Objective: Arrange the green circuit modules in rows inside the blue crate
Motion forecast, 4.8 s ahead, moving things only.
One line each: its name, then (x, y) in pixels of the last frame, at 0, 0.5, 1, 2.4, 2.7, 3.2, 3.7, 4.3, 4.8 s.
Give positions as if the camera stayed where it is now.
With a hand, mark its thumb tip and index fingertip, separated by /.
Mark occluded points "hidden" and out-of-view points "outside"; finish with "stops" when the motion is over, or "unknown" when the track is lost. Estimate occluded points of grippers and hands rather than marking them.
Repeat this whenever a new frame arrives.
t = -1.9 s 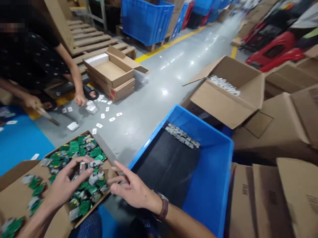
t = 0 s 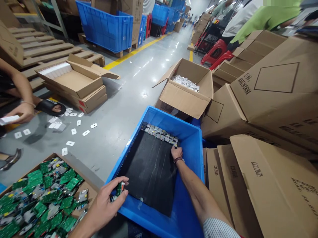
green circuit module: (174, 146) (156, 144) (145, 136) (143, 132) stops
green circuit module: (120, 189) (119, 189) (120, 188) (120, 188) (116, 183) (129, 176) (147, 137) (149, 138) (144, 134)
green circuit module: (114, 198) (115, 197) (113, 197) (111, 197) (109, 191) (129, 181) (164, 180) stops
left hand: (127, 188)/(128, 178) (127, 189)/(128, 177) (126, 188)/(128, 177) (127, 188)/(128, 177) (124, 181)/(125, 170) (126, 191)/(122, 166) (123, 189)/(127, 175) (123, 188)/(127, 176) (123, 188)/(127, 177)
right hand: (173, 147)/(176, 147) (154, 144)/(156, 140) (143, 137)/(145, 133) (140, 134)/(142, 130) (137, 138)/(137, 137) (126, 171)/(126, 165) (146, 135)/(145, 135) (149, 139)/(150, 134) (142, 136)/(142, 131)

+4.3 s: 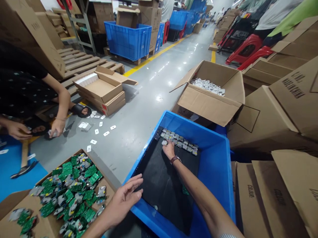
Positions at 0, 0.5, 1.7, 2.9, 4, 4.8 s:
green circuit module: (164, 143) (160, 138) stops
green circuit module: (185, 190) (185, 190) (182, 185) (165, 142) stops
left hand: (140, 191)/(144, 180) (140, 191)/(144, 181) (140, 191)/(143, 180) (140, 190)/(144, 180) (83, 194)/(72, 174) (83, 188)/(80, 175)
right hand: (165, 144)/(165, 139) (157, 141)/(157, 135) (182, 189)/(187, 188) (164, 145)/(167, 141) (108, 183)/(108, 181) (108, 182)/(108, 181)

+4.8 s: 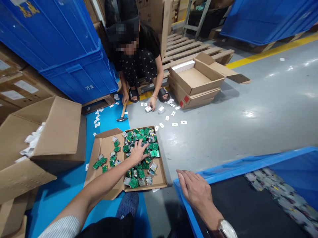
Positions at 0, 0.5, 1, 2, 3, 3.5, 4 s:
green circuit module: hidden hidden (142, 154) (249, 203) (262, 198) (262, 198) (266, 195)
green circuit module: hidden hidden hidden hidden (289, 233) (283, 223) (275, 205)
left hand: (146, 154)/(148, 144) (146, 158)/(149, 146) (146, 159)/(146, 151) (215, 227)/(248, 221) (212, 229)/(219, 222) stops
right hand: (180, 173)/(176, 170) (180, 173)/(176, 170) (179, 174)/(174, 170) (257, 204)/(257, 197) (293, 232)/(284, 226) (279, 220)/(289, 217) (271, 201)/(274, 196)

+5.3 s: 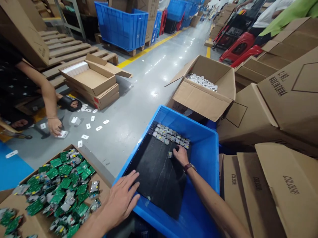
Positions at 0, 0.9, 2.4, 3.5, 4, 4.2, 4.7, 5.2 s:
green circuit module: (170, 155) (170, 155) (170, 155) (171, 145) stops
left hand: (137, 193)/(141, 183) (137, 194)/(141, 183) (137, 194)/(141, 184) (138, 195)/(141, 184) (136, 197)/(142, 185) (135, 197)/(141, 186) (44, 196)/(31, 191) (72, 202)/(64, 192)
right hand: (173, 148)/(175, 144) (177, 149)/(179, 145) (175, 150)/(176, 146) (167, 144)/(167, 140) (114, 187)/(114, 177) (96, 187)/(94, 176) (100, 176)/(99, 172) (96, 178)/(100, 172)

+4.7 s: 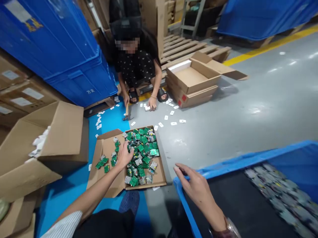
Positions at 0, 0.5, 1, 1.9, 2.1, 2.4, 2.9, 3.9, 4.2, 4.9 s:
green circuit module: hidden hidden hidden (274, 223) outside outside outside outside outside outside
green circuit module: hidden hidden (137, 164) (249, 224) outside outside outside stops
left hand: (134, 148)/(131, 140) (141, 163)/(139, 153) (140, 163)/(138, 154) outside (210, 226)/(222, 217) (211, 227)/(213, 213) (212, 226)/(216, 216) (212, 227)/(215, 217) stops
right hand: (178, 169)/(175, 163) (171, 166)/(172, 163) (172, 166)/(172, 163) (268, 223)/(256, 200) (274, 235)/(289, 236) outside outside unknown

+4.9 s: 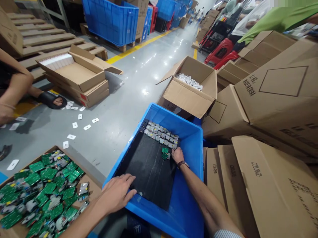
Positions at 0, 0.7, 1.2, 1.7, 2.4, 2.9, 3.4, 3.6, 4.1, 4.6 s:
green circuit module: (173, 151) (170, 145) (170, 145) (170, 145) (170, 145) (170, 145) (170, 145) (170, 145) (170, 145) hidden
green circuit module: (165, 151) (147, 143) (140, 137) (140, 135) (140, 135) (140, 135) (140, 135) (140, 135) (140, 135) hidden
green circuit module: (164, 156) hidden hidden hidden (151, 154) (145, 146) (144, 139) stops
green circuit module: (168, 156) (168, 156) (168, 156) (168, 156) (153, 150) (150, 147) (147, 142) (147, 142) (147, 141) (147, 139)
right hand: (173, 148)/(175, 148) (146, 144)/(147, 139) (140, 140)/(140, 135) (138, 137)/(140, 133) (151, 153)/(150, 148) (149, 148)/(147, 143) (143, 140)/(144, 136) (144, 141)/(147, 136) (146, 142)/(146, 136) (144, 139)/(146, 136)

